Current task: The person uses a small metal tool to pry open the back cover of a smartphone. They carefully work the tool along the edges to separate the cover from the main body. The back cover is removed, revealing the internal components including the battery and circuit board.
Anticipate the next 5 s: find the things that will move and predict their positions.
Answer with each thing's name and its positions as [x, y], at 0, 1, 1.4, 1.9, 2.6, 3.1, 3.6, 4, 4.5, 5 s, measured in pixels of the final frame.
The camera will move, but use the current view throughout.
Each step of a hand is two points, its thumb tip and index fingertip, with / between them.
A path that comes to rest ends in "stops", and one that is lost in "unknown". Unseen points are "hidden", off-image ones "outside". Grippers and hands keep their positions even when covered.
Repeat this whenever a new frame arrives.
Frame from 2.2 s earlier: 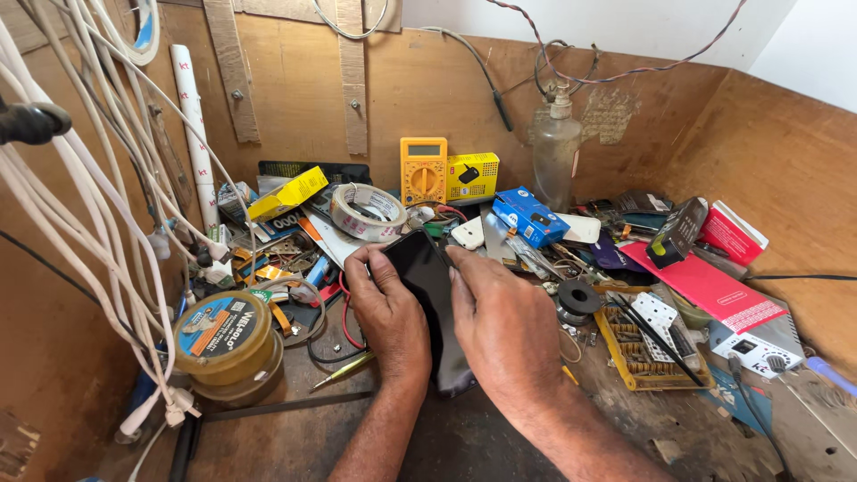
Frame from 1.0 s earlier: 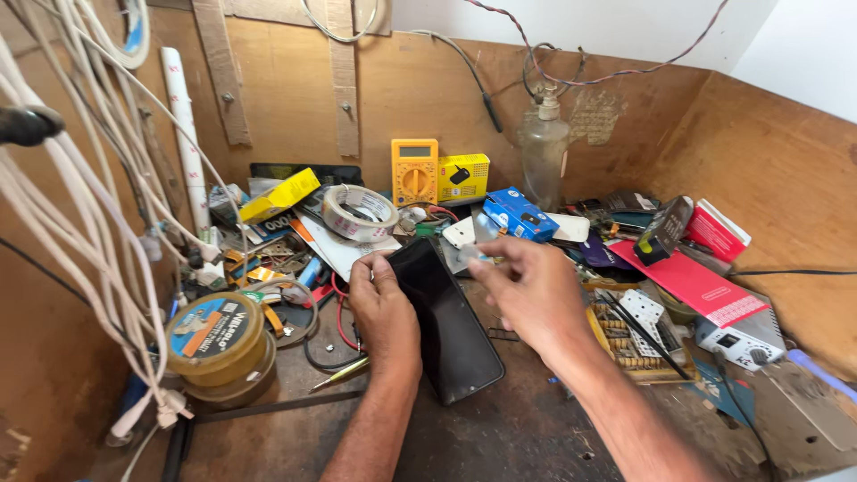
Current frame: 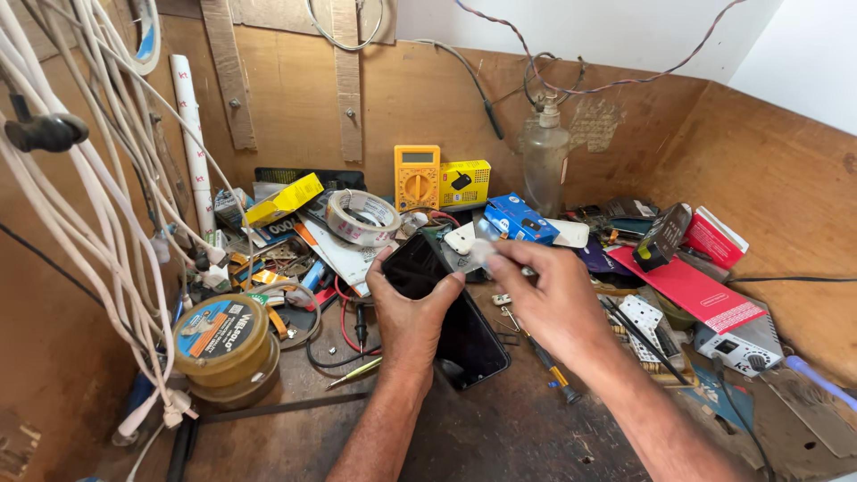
small flat metal pry tool: [487, 256] [452, 253] [454, 252] [459, 254] [444, 255] [457, 260] [456, 254] [450, 256] stops
right hand: [488, 258]/[485, 247] [457, 261]/[456, 245] [457, 258]/[456, 243] [464, 265]/[463, 250] [453, 269]/[450, 254] [461, 268]/[460, 261] [446, 256]/[443, 241] [446, 260]/[444, 243] [450, 261]/[447, 248] [447, 259]/[445, 250]

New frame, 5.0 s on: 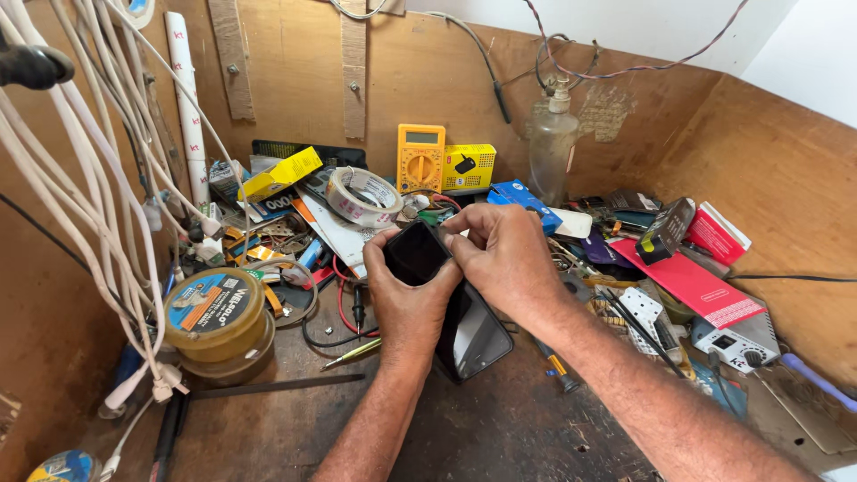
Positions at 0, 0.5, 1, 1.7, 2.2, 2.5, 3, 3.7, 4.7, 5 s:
black smartphone: [453, 301] [451, 301] [445, 301] [449, 298] [448, 298] [450, 296] [448, 299] [449, 300] [452, 288] [454, 276]
small flat metal pry tool: [451, 237] [451, 233] [452, 234] [455, 234] [447, 226] [447, 225] hidden hidden [471, 240] [489, 245]
left hand: [461, 254]/[406, 234] [459, 255]/[402, 234] [450, 256]/[399, 232] [456, 255]/[400, 230] [457, 252]/[400, 230] [458, 253]/[401, 229] [457, 255]/[403, 230] [457, 253]/[400, 234] [480, 254]/[398, 210] [489, 261]/[406, 195]
right hand: [453, 241]/[451, 231] [444, 233]/[440, 229] [440, 235]/[438, 234] [449, 233]/[450, 220] [440, 231]/[441, 220] [442, 229]/[445, 220] [436, 233]/[439, 221] [440, 228]/[441, 219] [466, 225]/[476, 217] [486, 231]/[500, 219]

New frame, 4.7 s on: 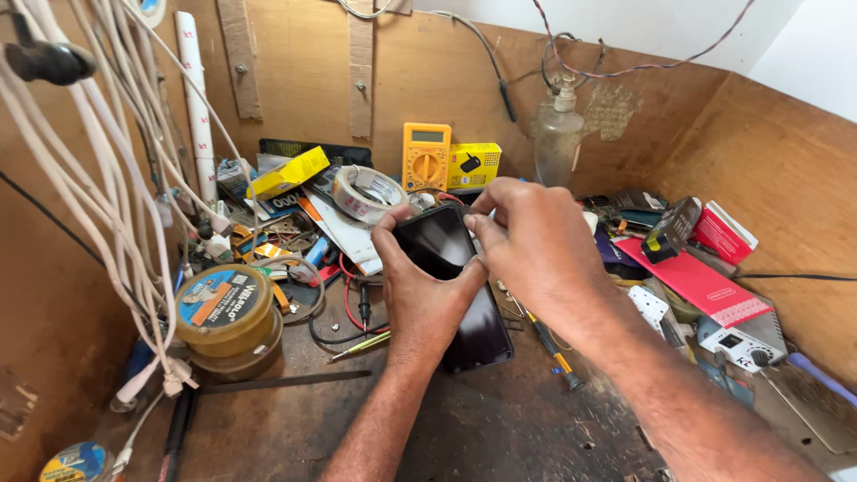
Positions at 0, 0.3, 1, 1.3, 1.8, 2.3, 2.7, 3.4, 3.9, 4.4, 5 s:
black smartphone: [458, 287] [460, 274] [461, 264] [470, 257] [474, 247] [471, 252] [467, 253] [468, 256] [476, 256] [470, 253] [465, 253]
small flat metal pry tool: [477, 238] [496, 243] [511, 310] [509, 302] [542, 257] [541, 238] [519, 217] [519, 216] [520, 212] [529, 231] [470, 197]
left hand: [486, 253]/[404, 209] [495, 259]/[412, 193] [497, 265]/[429, 180] [504, 260]/[452, 164] [497, 255]/[454, 171] [495, 257]/[441, 164] [491, 259]/[448, 170] [497, 261]/[443, 181] [498, 268]/[458, 182] [507, 256]/[443, 173] [499, 256]/[434, 176]
right hand: [472, 223]/[482, 215] [492, 230]/[506, 218] [477, 334]/[482, 312] [475, 305]/[481, 285] [553, 267]/[533, 251] [538, 240]/[526, 233] [521, 219]/[514, 209] [525, 221]/[528, 202] [546, 223]/[527, 201] [520, 218]/[508, 210] [484, 208]/[477, 194]

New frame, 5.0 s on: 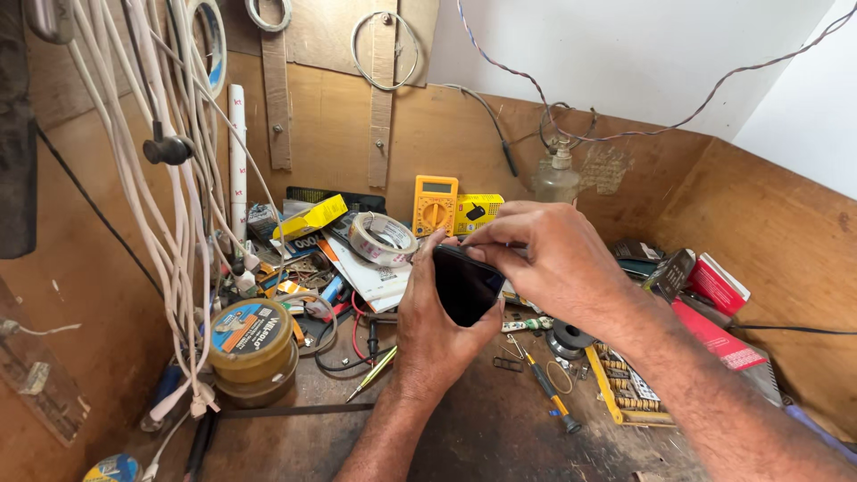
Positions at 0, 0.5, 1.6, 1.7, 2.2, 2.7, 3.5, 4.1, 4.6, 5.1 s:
black smartphone: [465, 297] [454, 294] [490, 303] [492, 303] [498, 286] [473, 337] [481, 335] [480, 339] [430, 293] [429, 294]
small flat metal pry tool: [469, 249] hidden [528, 265] [536, 266] [566, 316] [546, 386] [524, 393] [524, 375] [510, 350] [495, 323]
left hand: [495, 301]/[439, 229] [505, 308]/[438, 230] [525, 330]/[450, 228] [533, 334]/[452, 232] [454, 267]/[475, 285] [468, 280]/[457, 284] [474, 281]/[461, 280] [476, 283]/[459, 283] [430, 264]/[424, 260] [428, 264]/[422, 260]
right hand: [480, 259]/[475, 246] [468, 276]/[455, 244] [487, 291]/[531, 289] [492, 285]/[537, 286] [526, 285]/[549, 292] [518, 348]/[520, 317] [504, 353]/[512, 313] [504, 347]/[504, 322] [510, 332]/[492, 316] [495, 327]/[492, 320]

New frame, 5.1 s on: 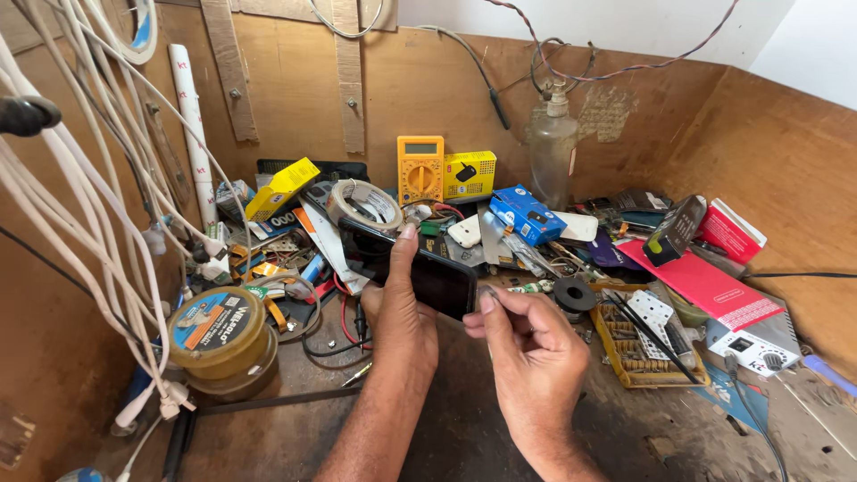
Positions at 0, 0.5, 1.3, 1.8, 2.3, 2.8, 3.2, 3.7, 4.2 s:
black smartphone: [412, 270] [414, 271] [411, 277] [423, 271] [434, 270] [444, 275] [444, 277] [454, 283] [453, 286]
small flat metal pry tool: [486, 297] [487, 289] [495, 292] [513, 294] [523, 315] [527, 319] [517, 316] [506, 286] [489, 279]
left hand: [407, 237]/[402, 232] [412, 238]/[402, 233] [429, 250]/[374, 253] [444, 251]/[405, 239] [466, 273]/[435, 231] [476, 287]/[432, 234] [480, 294]/[418, 232] [492, 301]/[425, 238] [492, 298]/[420, 242]
right hand: [487, 302]/[483, 295] [485, 294]/[492, 288] [494, 297]/[494, 291] [502, 294]/[498, 291] [497, 314]/[494, 306] [504, 316]/[501, 307] [506, 317]/[504, 306] [509, 290]/[496, 279] [491, 275]/[493, 267]

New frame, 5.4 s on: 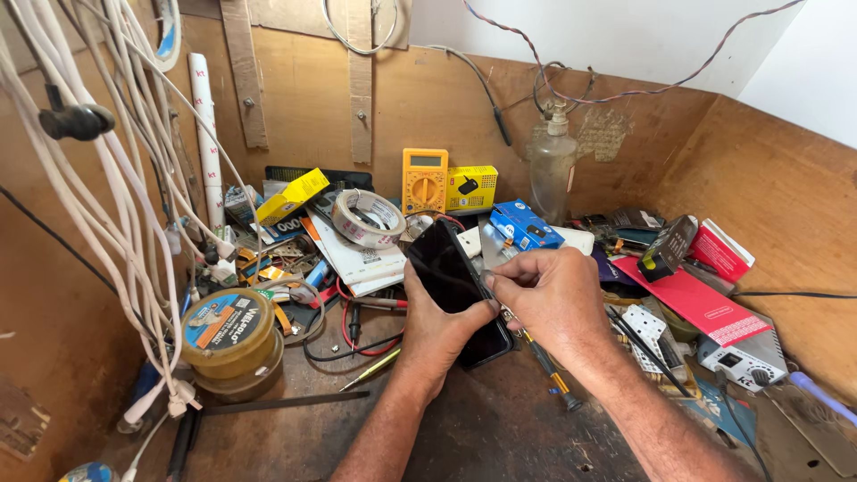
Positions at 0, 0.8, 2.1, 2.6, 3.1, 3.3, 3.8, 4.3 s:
small flat metal pry tool: [503, 303] [517, 312] hidden hidden [484, 264] [490, 259] [497, 272] [461, 234]
left hand: [495, 304]/[416, 255] [485, 310]/[436, 246] [501, 296]/[428, 248] [503, 298]/[407, 260] [487, 303]/[409, 263] [488, 303]/[414, 256] stops
right hand: [490, 278]/[494, 282] [483, 262]/[484, 262] [456, 242]/[464, 241] [460, 237]/[460, 233] [461, 227]/[466, 223] [461, 232]/[465, 236] [467, 228]/[474, 230] [463, 229]/[468, 225]

